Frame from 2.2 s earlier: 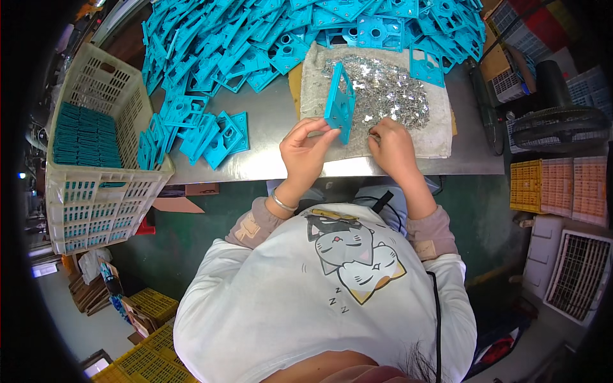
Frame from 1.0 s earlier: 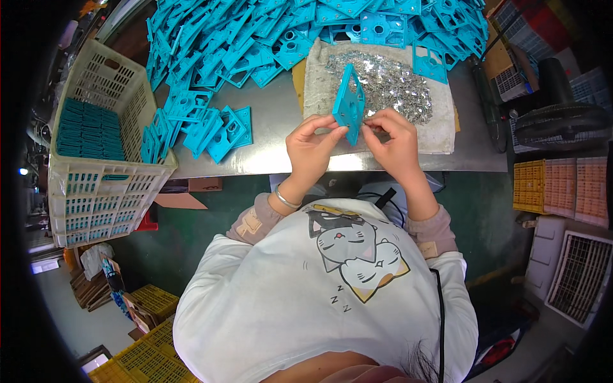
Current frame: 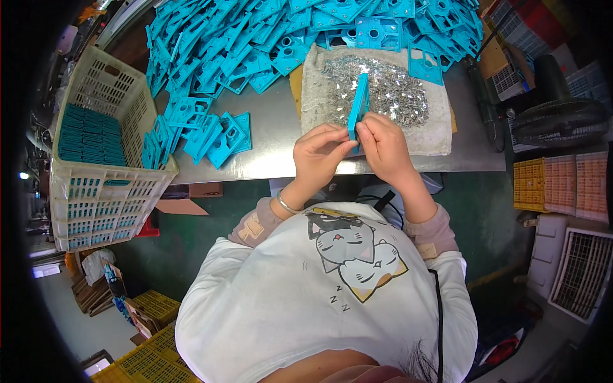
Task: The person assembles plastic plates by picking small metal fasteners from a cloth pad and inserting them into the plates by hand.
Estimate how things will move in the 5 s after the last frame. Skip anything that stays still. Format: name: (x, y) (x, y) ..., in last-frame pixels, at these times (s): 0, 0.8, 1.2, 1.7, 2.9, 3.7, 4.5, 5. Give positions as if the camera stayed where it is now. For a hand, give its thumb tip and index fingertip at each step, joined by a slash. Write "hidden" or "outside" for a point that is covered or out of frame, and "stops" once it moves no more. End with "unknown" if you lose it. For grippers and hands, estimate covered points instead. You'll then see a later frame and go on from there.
left hand: (353, 146)/(352, 131) (352, 146)/(352, 130) (354, 146)/(354, 131) (354, 144)/(353, 129) (355, 147)/(354, 129) (356, 147)/(355, 130) (355, 146)/(336, 109) (354, 142)/(352, 127)

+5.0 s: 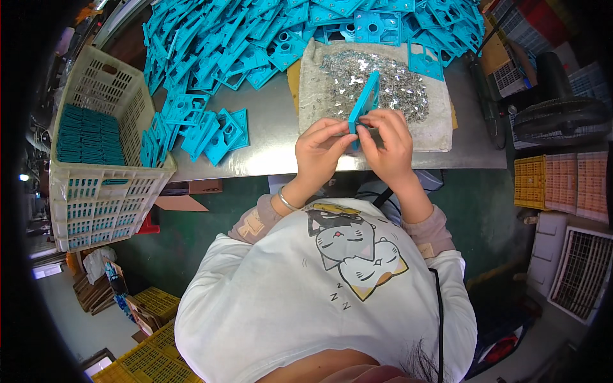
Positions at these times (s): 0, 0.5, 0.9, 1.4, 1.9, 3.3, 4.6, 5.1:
teal plastic plate: (364, 102) (364, 102) (365, 109) (358, 101) (363, 102) (315, 94) stops
left hand: (352, 139)/(350, 123) (352, 141)/(353, 128) (353, 142)/(352, 124) (352, 141)/(354, 129) (351, 140)/(335, 102) (346, 127)/(352, 118) (363, 124)/(367, 125) (364, 126)/(370, 129)
right hand: (361, 130)/(366, 122) (360, 131)/(365, 132) (362, 131)/(364, 124) (362, 129)/(362, 135) (362, 128)/(365, 127) (413, 104)/(411, 108) (375, 128)/(372, 122) (376, 128)/(382, 107)

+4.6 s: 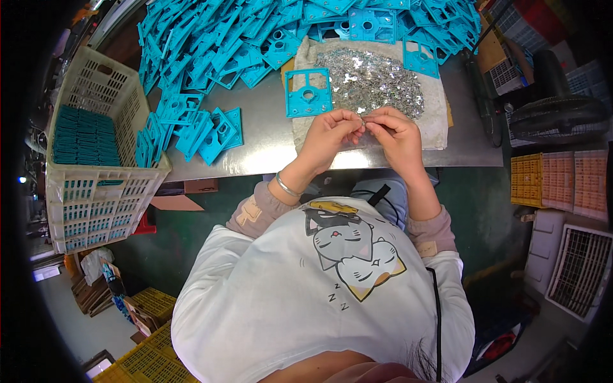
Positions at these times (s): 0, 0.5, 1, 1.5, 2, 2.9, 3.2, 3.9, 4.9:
teal plastic plate: (308, 92) (308, 92) (309, 93) (341, 104) (344, 108) (365, 97) (370, 96) (343, 86) (318, 89)
small metal fastener: (364, 121) (366, 123) (361, 121) (339, 133) (343, 129) (350, 123) hidden hidden hidden
left hand: (357, 122)/(361, 123) (359, 125)/(364, 127) (325, 120)/(310, 88) (349, 136)/(346, 98) (354, 140)/(350, 99) (352, 148)/(365, 134) (354, 146)/(366, 135) (338, 124)/(332, 111) (320, 114)/(305, 103)
right hand: (370, 126)/(366, 120) (370, 126)/(377, 105) (364, 126)/(373, 106) (346, 133)/(353, 120) (347, 147)/(342, 135) (386, 112)/(409, 75) (391, 114)/(422, 77) (388, 108)/(389, 98) (370, 121)/(373, 121)

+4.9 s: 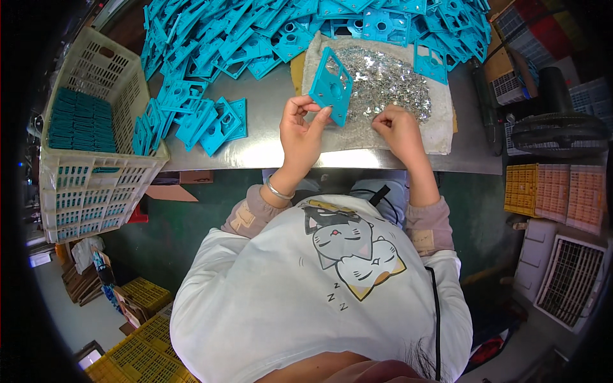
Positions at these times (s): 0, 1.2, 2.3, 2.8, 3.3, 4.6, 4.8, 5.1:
teal plastic plate: (331, 86) (341, 93) (347, 92) (369, 90) (373, 89) stops
left hand: (330, 111)/(315, 99) (337, 118)/(323, 105) (342, 119)/(328, 104) (365, 119)/(356, 103) (368, 114)/(360, 100) (367, 114)/(358, 100) (370, 117)/(362, 102) (371, 117)/(364, 103)
right hand: (377, 122)/(380, 122) (375, 132)/(375, 131) (361, 130)/(363, 126) (377, 128)/(378, 123) (374, 120)/(379, 119) (375, 122)/(380, 119) (375, 122)/(382, 123) (378, 122)/(384, 125)

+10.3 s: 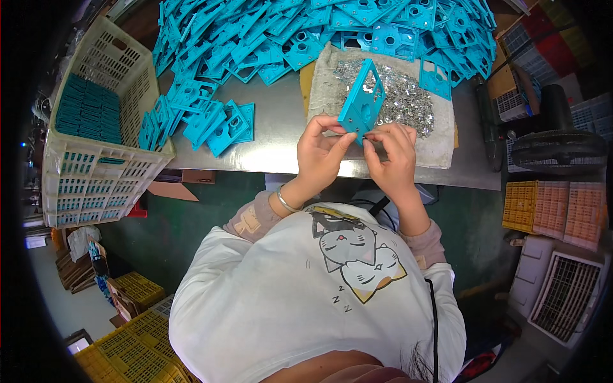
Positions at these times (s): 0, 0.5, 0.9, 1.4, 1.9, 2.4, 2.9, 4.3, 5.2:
teal plastic plate: (362, 101) (376, 107) (365, 103) (363, 103) (362, 103) (360, 103) (361, 87) (366, 85) (314, 27)
left hand: (353, 138)/(341, 121) (360, 148)/(356, 138) (354, 140)/(343, 122) (354, 141)/(344, 124) (353, 139)/(341, 121) (328, 100)/(333, 98) (323, 88)/(331, 87) (356, 121)/(339, 104) (301, 65)/(299, 55)
right hand: (369, 143)/(373, 139) (367, 141)/(370, 142) (370, 144)/(374, 143) (364, 141)/(370, 141) (372, 142)/(373, 141) (387, 138)/(392, 144) (374, 143)/(380, 148) (379, 129)/(381, 125) (380, 146)/(382, 147)

